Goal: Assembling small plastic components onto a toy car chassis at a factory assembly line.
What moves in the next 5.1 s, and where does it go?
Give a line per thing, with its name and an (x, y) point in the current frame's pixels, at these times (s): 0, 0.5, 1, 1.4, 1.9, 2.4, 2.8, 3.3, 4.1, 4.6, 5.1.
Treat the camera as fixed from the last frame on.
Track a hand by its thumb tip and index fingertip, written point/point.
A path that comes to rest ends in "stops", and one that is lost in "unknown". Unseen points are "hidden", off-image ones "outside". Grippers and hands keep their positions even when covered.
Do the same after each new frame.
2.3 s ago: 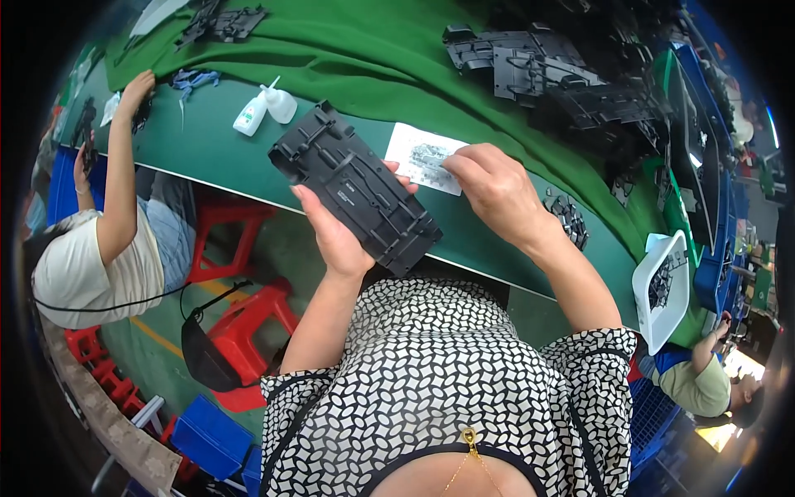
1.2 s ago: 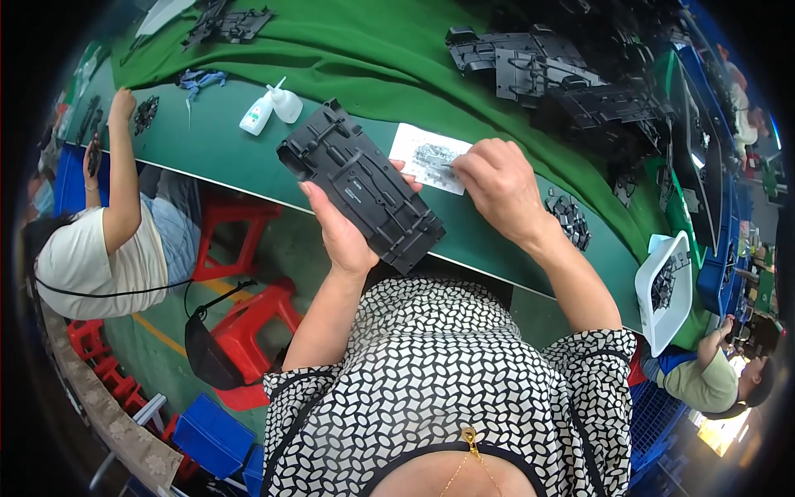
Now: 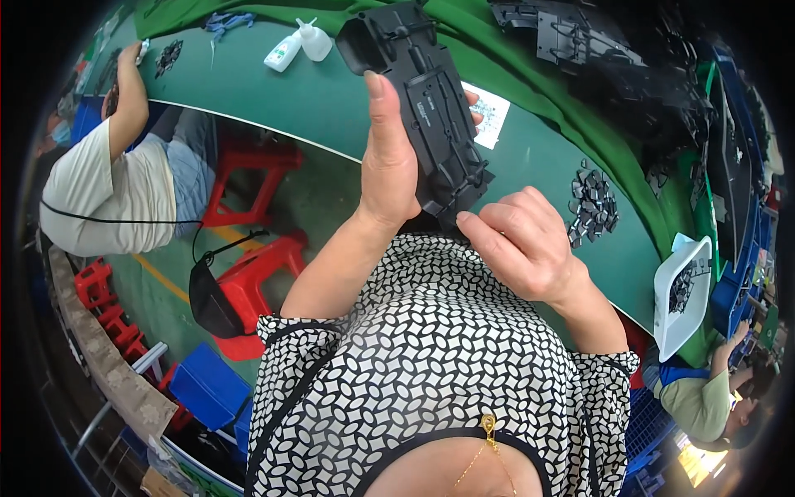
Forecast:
black toy car chassis: (425, 109) (442, 108) (451, 107) (419, 87) (427, 87) (398, 84) outside outside stops
small black plastic clip: (452, 220) (447, 216) (449, 218) (449, 201) (449, 199) hidden hidden hidden hidden hidden hidden
black toy car chassis: hidden hidden hidden hidden hidden hidden hidden (595, 38) (609, 4) (572, 16) (584, 104)
left hand: (357, 80)/(455, 82) (380, 77)/(476, 96) (392, 80)/(480, 94) (365, 99)/(449, 63) (384, 90)/(454, 66) (330, 37)/(410, 24) outside (553, 52)/(566, 20) outside (502, 52)/outside (500, 140)/(493, 65)
right hand: (482, 237)/(476, 219) (481, 242)/(475, 225) (485, 242)/(477, 222) (477, 214)/(467, 226) (469, 203)/(460, 220) (500, 216)/(489, 228) (488, 218)/(473, 228) (489, 229)/(480, 233) (489, 228)/(481, 225) (569, 168)/(551, 164) (607, 114)/(588, 115)

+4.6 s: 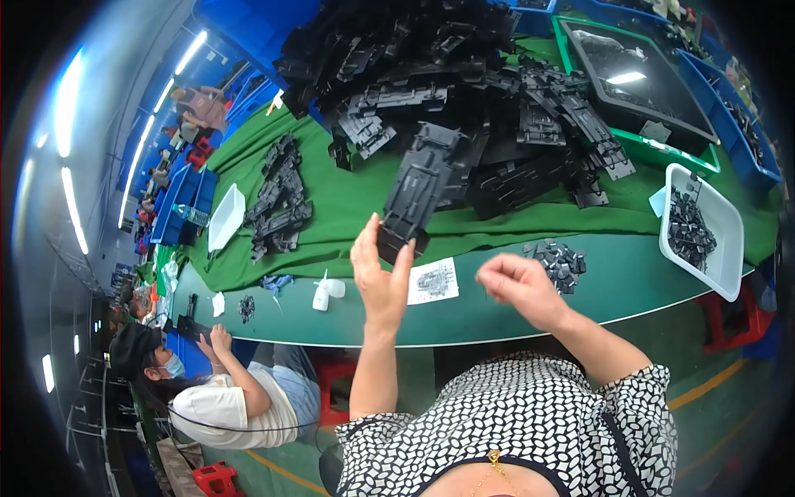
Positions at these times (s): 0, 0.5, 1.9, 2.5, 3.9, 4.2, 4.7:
black toy car chassis: (420, 186) (457, 238) (410, 317) (413, 318) (408, 318) stops
small black plastic clip: hidden hidden hidden hidden (459, 280) (452, 282) (439, 284)
left hand: (408, 246)/(374, 219) (433, 299)/(398, 268) (376, 323)/(431, 297) (384, 320)/(427, 294) (376, 326)/(432, 302) stops
right hand: (485, 279)/(480, 283) (474, 228)/(468, 240) (538, 250)/(539, 244) (531, 240)/(529, 238) (463, 276)/(464, 275) (457, 280)/(448, 278) (451, 281)/(447, 278)

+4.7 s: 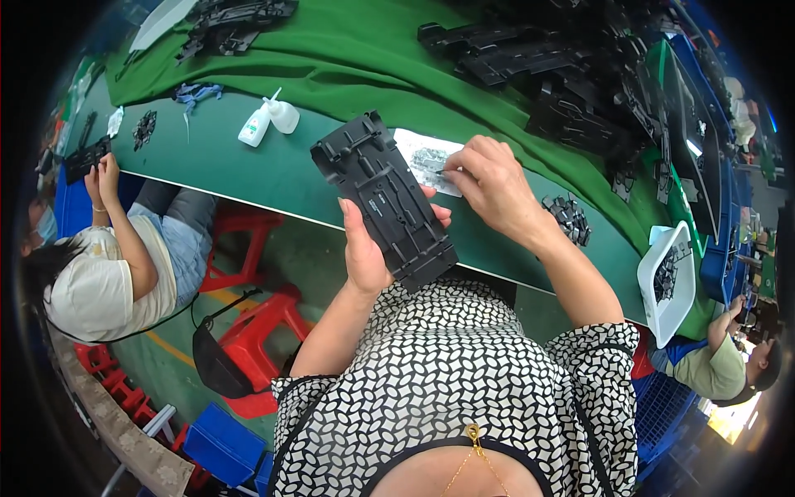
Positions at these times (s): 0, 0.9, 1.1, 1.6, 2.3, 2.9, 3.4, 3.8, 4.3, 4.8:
black toy car chassis: (384, 201) (381, 203) (382, 202) (381, 199) (388, 200) (372, 217) (392, 248) (374, 212) (386, 206) (381, 202)
small black plastic clip: (441, 171) (460, 168) (478, 175) (469, 254) (465, 263) (474, 255) (477, 257) hidden hidden hidden
left hand: (333, 199)/(424, 188) (327, 199)/(417, 185) (322, 193)/(408, 171) (315, 200)/(414, 171) (325, 216)/(427, 177) (302, 276)/(411, 185) (323, 327)/(447, 223) (300, 235)/(384, 175) (322, 221)/(397, 175) (319, 215)/(391, 174)
right hand: (458, 175)/(456, 169) (476, 173)/(476, 167) (489, 179)/(487, 176) (495, 270)/(489, 257) (487, 277)/(484, 269) (496, 260)/(497, 253) (473, 269)/(470, 276) (541, 239)/(540, 234) (560, 208)/(559, 199) (571, 199)/(568, 191)

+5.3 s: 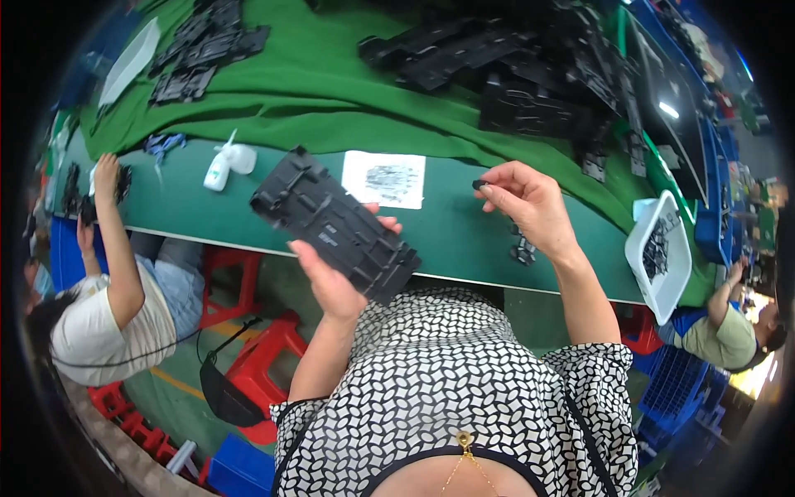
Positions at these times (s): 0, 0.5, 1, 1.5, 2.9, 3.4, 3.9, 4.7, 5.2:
black toy car chassis: (335, 225) (331, 226) (332, 226) (332, 225) (345, 202) (337, 202) (328, 202) (324, 189) (241, 90)
small black plastic clip: (479, 185) (396, 173) (389, 177) (390, 182) (399, 292) (389, 288) (388, 281) (391, 271) hidden
left hand: (284, 246)/(356, 200) (289, 246)/(367, 205) (289, 246)/(367, 206) (289, 246)/(366, 203) (290, 198)/(370, 168) unknown
right hand: (487, 190)/(482, 175) (418, 177)/(406, 166) (402, 180)/(401, 174) (407, 181)/(407, 176) (425, 292)/(415, 282) (431, 303)/(412, 286) (430, 289)/(416, 274) (408, 271)/(404, 282) (446, 263)/(441, 274)

